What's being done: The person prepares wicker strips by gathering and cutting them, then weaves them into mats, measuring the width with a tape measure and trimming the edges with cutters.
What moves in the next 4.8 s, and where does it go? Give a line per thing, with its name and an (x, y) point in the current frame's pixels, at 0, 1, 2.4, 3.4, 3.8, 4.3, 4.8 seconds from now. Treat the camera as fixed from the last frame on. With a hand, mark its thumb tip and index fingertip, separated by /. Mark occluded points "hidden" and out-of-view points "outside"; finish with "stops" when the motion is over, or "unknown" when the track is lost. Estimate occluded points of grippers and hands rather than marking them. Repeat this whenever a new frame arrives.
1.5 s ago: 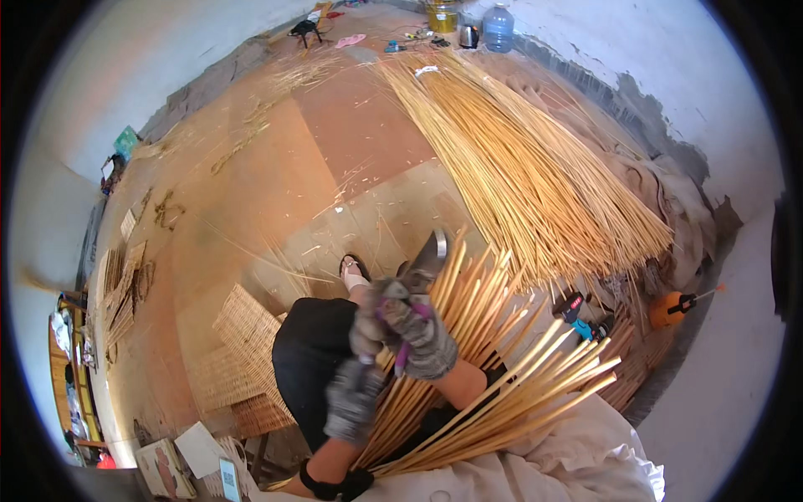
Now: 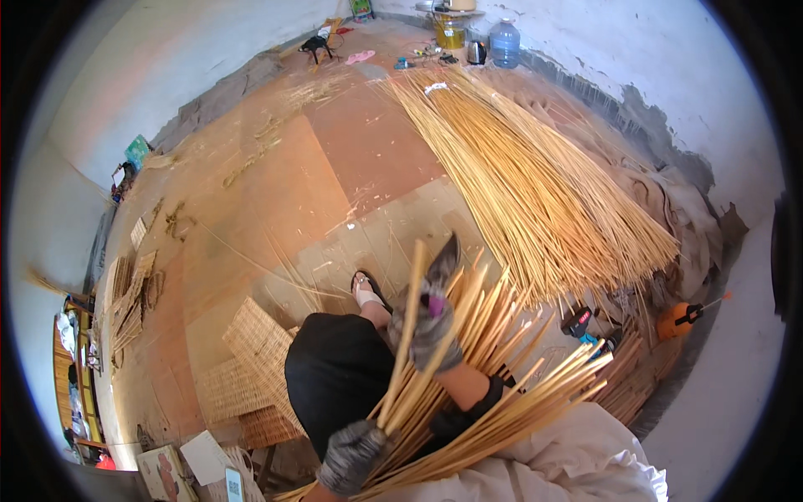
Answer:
purple-handled pruning shears: (437, 284) (425, 275) (404, 268) (431, 273) (444, 262) (391, 271) (390, 282)
bundle of wicker strips: (433, 389) (415, 388) (418, 381) (422, 381) (419, 391) (413, 385) (420, 383)
left hand: (379, 427)/(384, 430) (371, 408)/(367, 402) (443, 461)/(436, 444) (367, 413)/(373, 414) (362, 415)/(368, 422) (434, 461)/(428, 449) (384, 413)/(385, 401)
right hand: (412, 291)/(404, 285) (397, 297)/(396, 278) (392, 275)/(379, 280) (403, 287)/(400, 293) (422, 276)/(417, 275) (379, 280)/(368, 282) (385, 296)/(370, 294)

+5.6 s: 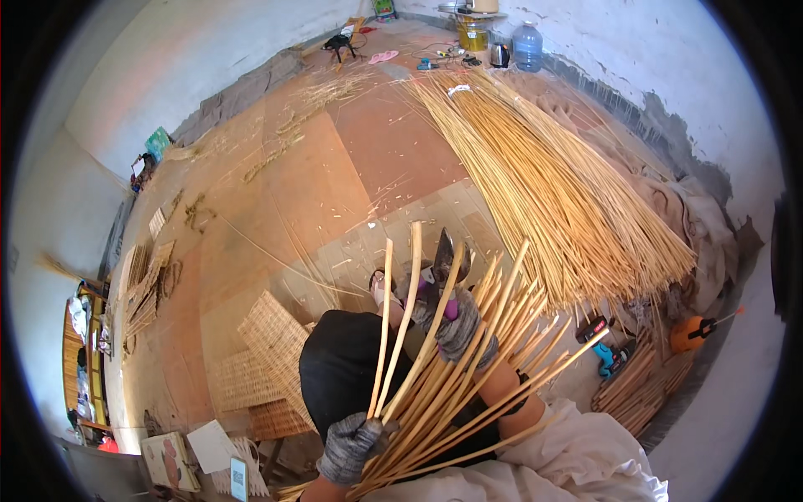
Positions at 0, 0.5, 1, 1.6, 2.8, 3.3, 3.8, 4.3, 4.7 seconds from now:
purple-handled pruning shears: (439, 282) (433, 291) (431, 297) (433, 284) (433, 294) (423, 296) (417, 291) (458, 302) (462, 304)
bundle of wicker strips: (437, 389) (442, 392) (443, 391) (435, 401) (434, 401) (431, 407) (432, 396) (424, 405) (422, 402)
left hand: (379, 418)/(385, 423) (386, 431)/(394, 440) (405, 430)/(411, 431) (434, 451)/(433, 424) (375, 453)/(385, 459) (407, 442)/(404, 424) (410, 438)/(418, 426) (377, 391)/(382, 387) (378, 390)/(375, 384)
right hand: (413, 310)/(414, 286) (428, 302)/(426, 288) (421, 308)/(409, 302) (419, 298)/(407, 302) (404, 311)/(408, 300) (407, 312)/(399, 312) (398, 305)/(397, 303) (431, 313)/(427, 292) (429, 306)/(431, 300)

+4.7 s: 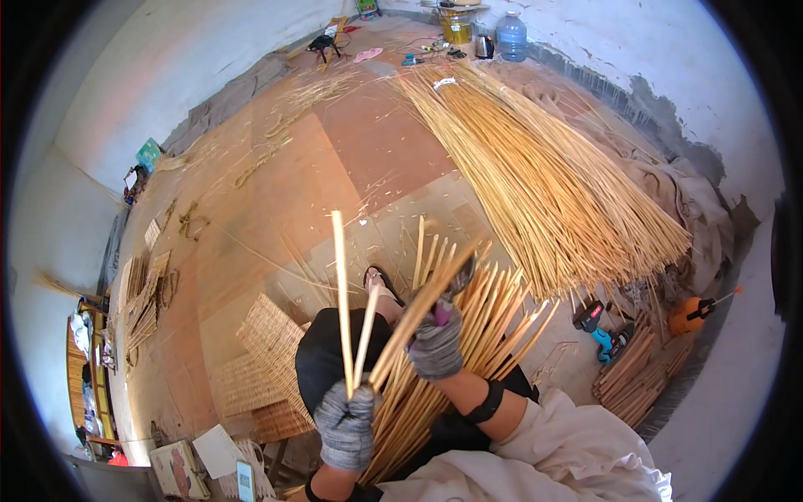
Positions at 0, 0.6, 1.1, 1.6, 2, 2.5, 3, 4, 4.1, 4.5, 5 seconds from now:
purple-handled pruning shears: (448, 296) (448, 284) (407, 297) (649, 290) hidden hidden hidden hidden hidden hidden hidden
bundle of wicker strips: (414, 395) (423, 392) (427, 391) (417, 378) (410, 372) (393, 435) (398, 450) (399, 473) (336, 461) (401, 247) (450, 260)
left hand: (370, 385)/(367, 380) (368, 394)/(364, 392) (400, 422)/(403, 415) (422, 443)/(382, 391) (426, 423)/(393, 379) (438, 416)/(417, 388) outside (128, 382)/(151, 383) (89, 262)/(100, 345) (354, 158)/(370, 148) (342, 253)/(345, 260)
right hand: (415, 299)/(417, 294) (430, 282)/(419, 275) (383, 329)/(374, 299) (648, 264)/(639, 265) (541, 363)/(561, 368) (470, 351)/(436, 344) (489, 333)/(445, 321) (519, 385)/(503, 350) (518, 391)/(507, 352) (517, 348)/(519, 320) (506, 345)/(519, 331)

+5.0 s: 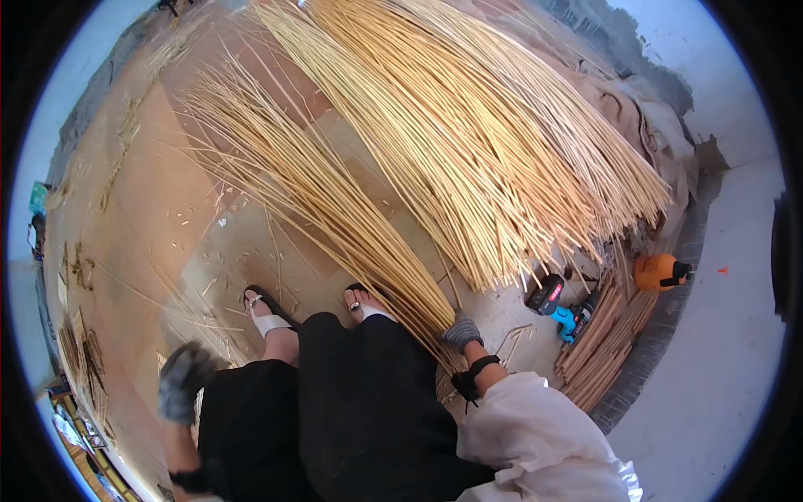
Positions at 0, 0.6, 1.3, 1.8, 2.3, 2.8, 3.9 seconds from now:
bundle of wicker strips: (345, 226) (370, 197) (348, 164) stops
long single wicker strip: (169, 307) (169, 307) (169, 307) (173, 308) (191, 223) hidden hidden
few loose wicker strips: (178, 334) (178, 334) (178, 334) (178, 334) (178, 334) (228, 321) (154, 417)
left hand: (183, 355)/(196, 342) (228, 480)/(228, 471) (263, 388)/(254, 393) (235, 310)/(240, 308) (247, 372)/(262, 359) (270, 355)/(271, 354) (192, 485)/(195, 460)
right hand: (440, 334)/(452, 308) (464, 324)/(483, 293) (487, 325)/(497, 321) (502, 337)/(509, 337) (217, 341)/(214, 327) (432, 293)/(414, 290) outside

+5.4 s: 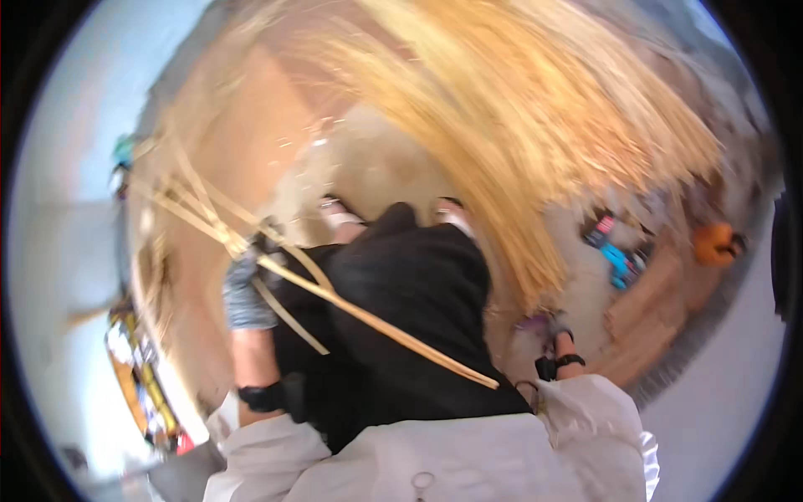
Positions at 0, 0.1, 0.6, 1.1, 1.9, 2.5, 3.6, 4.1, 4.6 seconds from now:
purple-handled pruning shears: (534, 323) (542, 320) (562, 296) (408, 350) (476, 335) (496, 332) (458, 320) (559, 312) hidden
few loose wicker strips: (276, 266) (271, 266) (273, 254) (265, 285) (283, 267) (257, 285) (292, 282) (283, 256) (279, 252)
left hand: (253, 252)/(263, 224) (252, 254)/(255, 231) (268, 261)/(256, 243) (266, 302)/(252, 279) (279, 277)/(264, 252) (209, 286)/(200, 274) (251, 282)/(239, 268) (253, 254)/(244, 235) (303, 264)/(290, 236)
right hand: (551, 313)/(556, 315) (540, 315)/(549, 320) (543, 312)/(548, 306) (427, 353)/(420, 316) (478, 329)/(474, 300) (506, 332)/(506, 304) (460, 334)/(459, 308) (547, 322)/(557, 311) (424, 323)/(418, 302)

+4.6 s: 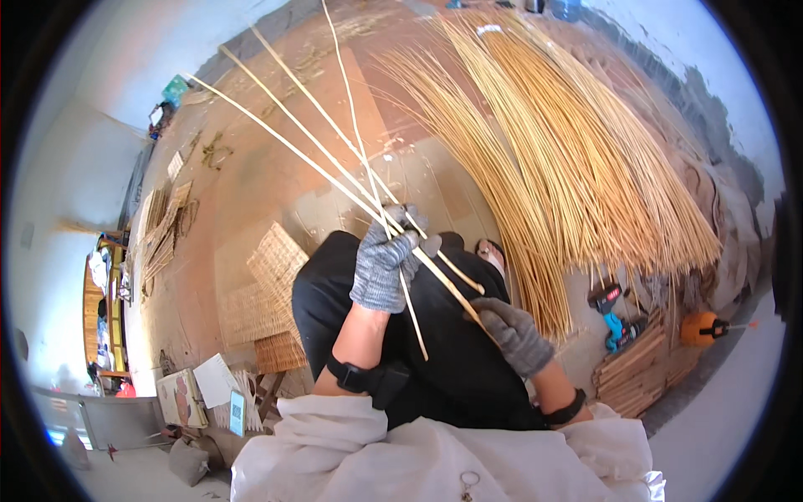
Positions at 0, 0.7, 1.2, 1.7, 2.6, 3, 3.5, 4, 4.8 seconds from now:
few loose wicker strips: (389, 223) (224, 334) hidden hidden hidden hidden hidden hidden hidden
woven wicker mat: (276, 264) (276, 264) (276, 264) (293, 281) (221, 242) (186, 269) (212, 273) (192, 301) (184, 291)
thin wicker strips: hidden hidden (386, 149) (469, 215) (524, 247) (535, 230) (489, 209) (333, 201) (391, 176)
left hand: (415, 240)/(409, 213) (245, 353)/(239, 334) (315, 440)/(313, 441) (339, 343)/(342, 349) (239, 369)/(245, 351) (227, 393)/(226, 368) (235, 398)/(238, 376) (230, 423)/(221, 420) (234, 414)/(234, 398)
right hand: (489, 323)/(482, 307) (488, 254)/(473, 258) (468, 239)/(463, 232) (544, 324)/(544, 321) (565, 322)/(563, 324) (570, 307)/(573, 309) (539, 334)/(538, 327) (439, 244)/(431, 230) (498, 254)/(487, 234)

